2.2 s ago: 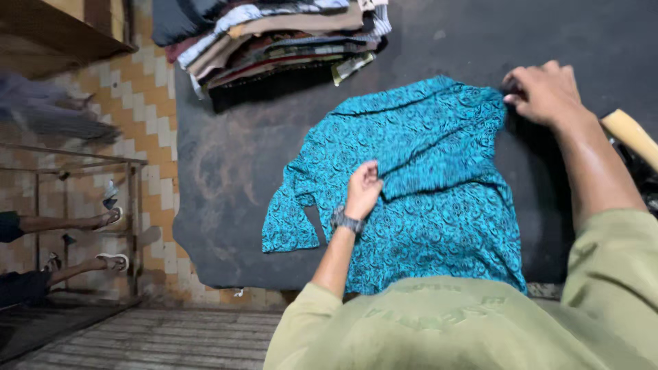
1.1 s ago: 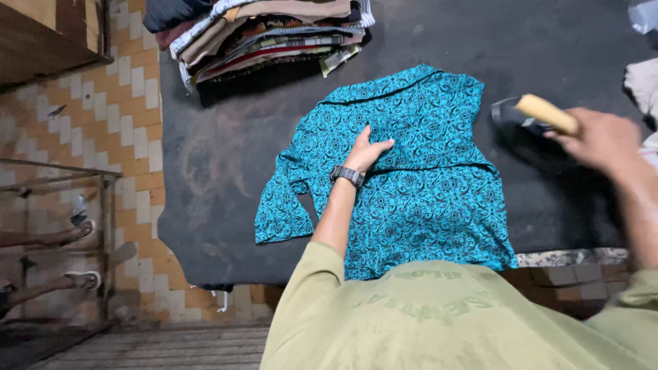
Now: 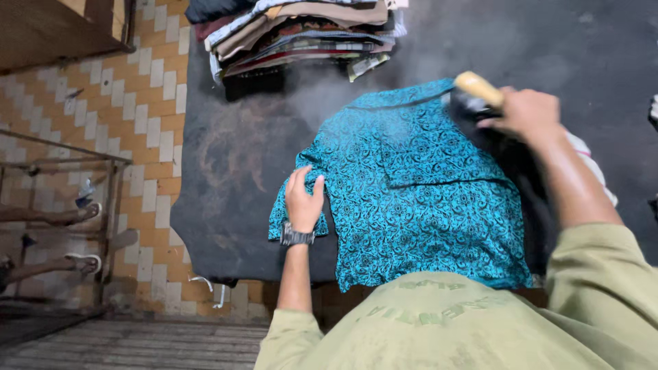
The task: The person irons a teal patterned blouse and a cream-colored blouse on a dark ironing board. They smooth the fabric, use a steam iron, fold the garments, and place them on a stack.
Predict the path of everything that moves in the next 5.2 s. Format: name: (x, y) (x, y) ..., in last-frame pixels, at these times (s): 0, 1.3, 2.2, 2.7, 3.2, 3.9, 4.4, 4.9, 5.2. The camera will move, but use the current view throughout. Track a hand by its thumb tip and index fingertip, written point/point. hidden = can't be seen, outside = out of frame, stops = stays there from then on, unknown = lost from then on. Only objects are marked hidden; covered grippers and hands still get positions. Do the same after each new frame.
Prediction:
teal patterned blouse: (422, 183) (422, 183) (419, 181) (422, 182) (423, 183) (425, 188) (424, 187) (429, 185) (435, 182)
black steam iron with wooden handle: (483, 115) (362, 93) (512, 121) (592, 123) (592, 123) (592, 123) (592, 123) (592, 123) (564, 118)
left hand: (320, 178)/(309, 168) (324, 115)/(314, 108) (299, 236)/(267, 229) (238, 187)/(228, 182) (352, 138)/(359, 122) (334, 129)/(335, 128) (329, 126)/(329, 125) stops
right hand: (482, 127)/(507, 105) (374, 91)/(379, 74) (501, 135)/(518, 99) (508, 137)/(521, 126) (447, 165)/(464, 144) (459, 173)/(463, 166) (436, 179)/(454, 129) (556, 120)/(584, 110) (579, 123)/(593, 111)

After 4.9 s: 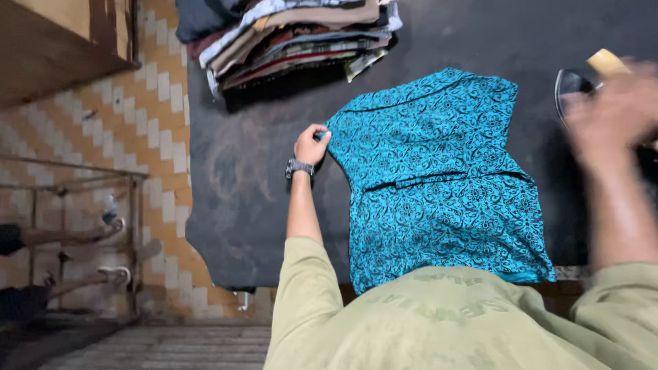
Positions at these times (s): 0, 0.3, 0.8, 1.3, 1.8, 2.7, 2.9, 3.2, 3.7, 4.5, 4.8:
teal patterned blouse: (434, 177) (433, 177) (429, 179) (429, 180) (435, 179) (429, 131) (421, 127) (423, 133) (425, 133) (420, 133) (419, 133)
black steam iron with wooden handle: (591, 92) (569, 102) (364, 146) (426, 154) (614, 81) (628, 90) (628, 90) (628, 90) (628, 90) (481, 86) (496, 159)
left hand: (332, 129)/(327, 125) (330, 129)/(327, 122) (319, 124)/(315, 117) (317, 124)/(310, 117) (322, 150)/(325, 134) (339, 150)/(339, 158) (344, 147)/(344, 157) (347, 178)/(336, 171) (351, 200)/(340, 189) (344, 193)/(337, 186) (344, 193)/(338, 188)
right hand: (561, 103)/(591, 91) (587, 103)/(602, 90) (376, 141)/(347, 119) (450, 160)/(422, 125) (608, 105)/(600, 81) (528, 105)/(524, 111) (504, 106)/(509, 121) (522, 136)/(528, 139) (620, 107)/(640, 97) (490, 88)/(500, 64) (530, 169)/(520, 133)

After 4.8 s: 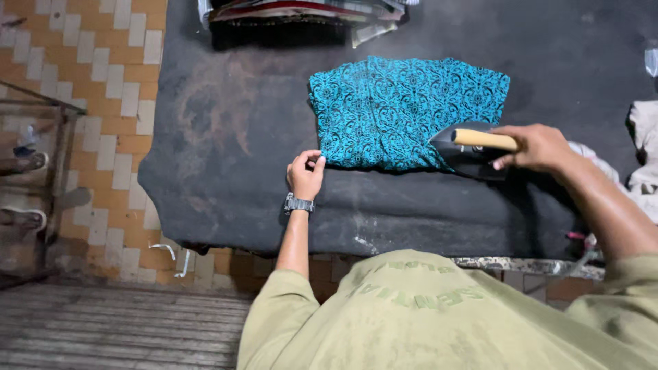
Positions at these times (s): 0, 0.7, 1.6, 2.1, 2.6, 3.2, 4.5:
teal patterned blouse: (406, 115) (407, 119) (409, 118) (429, 112) (455, 74) (425, 112) (429, 122)
black steam iron with wooden handle: (473, 151) (341, 87) (549, 97) (570, 95) stops
left hand: (323, 160)/(318, 154) (315, 160)/(313, 162) (316, 159)/(311, 157) (357, 117)/(332, 104) (369, 131)/(380, 115) (347, 131)/(330, 129) (446, 162)/(443, 150)
right hand: (497, 166)/(494, 133) (342, 100)/(352, 73) (547, 98)/(579, 78) (369, 60)/(363, 69) (540, 83)/(521, 64) (501, 132)/(512, 129) (452, 140)/(463, 141)

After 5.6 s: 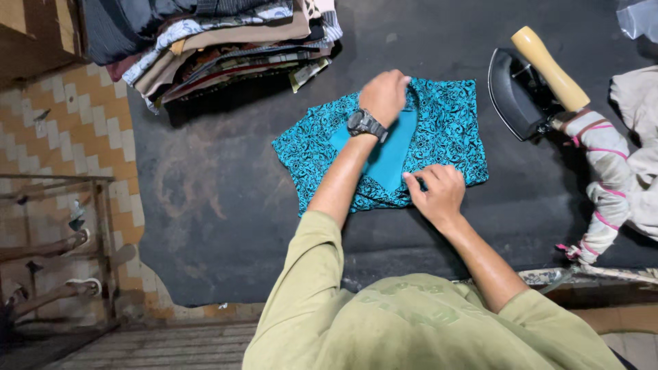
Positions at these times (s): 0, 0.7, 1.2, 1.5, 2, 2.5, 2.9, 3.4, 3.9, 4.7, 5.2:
teal patterned blouse: (389, 146) (385, 147) (389, 148) (384, 145) (380, 146) (390, 148) (384, 157) (381, 149) (390, 150) (368, 198) (368, 198)
black steam iron with wooden handle: (529, 87) (529, 87) (519, 87) (464, 118) (427, 76) (385, 92) (358, 119) (358, 117) (306, 168) (292, 202) (371, 178)
left hand: (407, 81)/(399, 86) (413, 107)/(413, 102) (417, 83)/(424, 65) (415, 76)/(421, 50) (398, 136)/(387, 115) (338, 129)/(338, 129) (317, 132)/(319, 122) (308, 194)/(290, 182) (312, 215)/(309, 214) (273, 225)/(260, 213) (293, 229)/(273, 214)
right hand: (405, 176)/(414, 179) (463, 129)/(476, 127) (522, 87)/(550, 86) (478, 115)/(500, 106) (433, 73)/(453, 57) (396, 88)/(404, 71) (370, 108)/(365, 94) (361, 103)/(374, 86) (316, 170)/(316, 147) (295, 180)/(290, 170) (386, 156)/(390, 138)

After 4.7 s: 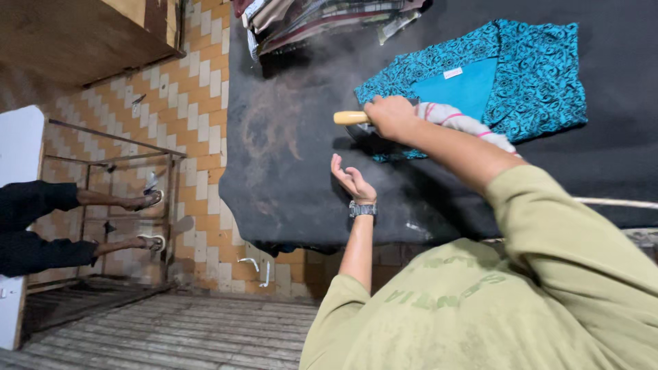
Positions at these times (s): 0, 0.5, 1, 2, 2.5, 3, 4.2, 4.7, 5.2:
teal patterned blouse: (475, 90) (475, 90) (475, 90) (465, 86) outside outside stops
black steam iron with wooden handle: (375, 132) (467, 92) (513, 106) (629, 32) (629, 32) (629, 32) outside outside outside
left hand: (348, 164)/(335, 154) (369, 165)/(348, 155) (369, 160)/(353, 154) (391, 129)/(394, 129) outside (279, 73)/(255, 73) (427, 151)/(399, 140) (420, 152)/(396, 143) (437, 124)/(412, 112)
right hand: (373, 124)/(369, 114) (475, 90)/(481, 73) (508, 118)/(516, 92) (548, 84)/(550, 83) outside (459, 63)/(473, 50) outside outside outside

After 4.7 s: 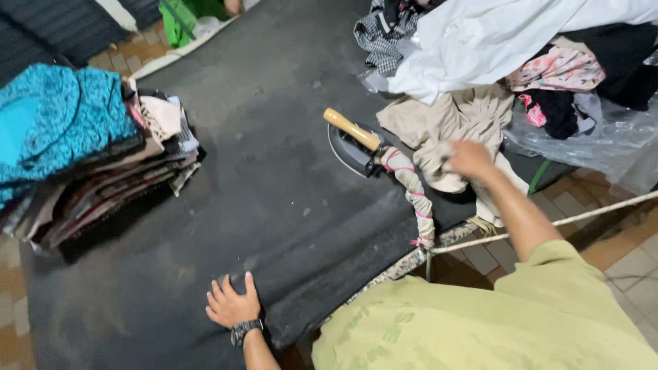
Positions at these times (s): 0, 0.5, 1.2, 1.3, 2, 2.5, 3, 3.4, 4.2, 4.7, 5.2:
cream long-sleeved blouse: (458, 134) (465, 90) (221, 220) (230, 233) (241, 265) (292, 237) (280, 237) (285, 231) (290, 239) stops
left hand: (248, 274)/(226, 276) (237, 255)/(217, 252) (125, 327)/(106, 316) (158, 321)/(141, 315) (86, 357)/(76, 358) outside (29, 364)/(27, 353) (233, 313)/(214, 317) (302, 302)/(290, 298) (285, 300)/(289, 292) (295, 302)/(297, 291)
right hand: (444, 159)/(445, 148) (396, 118)/(398, 94) (279, 209)/(284, 200) (287, 220)/(292, 214) (268, 231)/(269, 206) (336, 191)/(336, 184) (324, 159)/(331, 137) (326, 263)/(332, 242) (316, 287)/(315, 282) (313, 290)/(306, 285) (302, 295)/(305, 291)

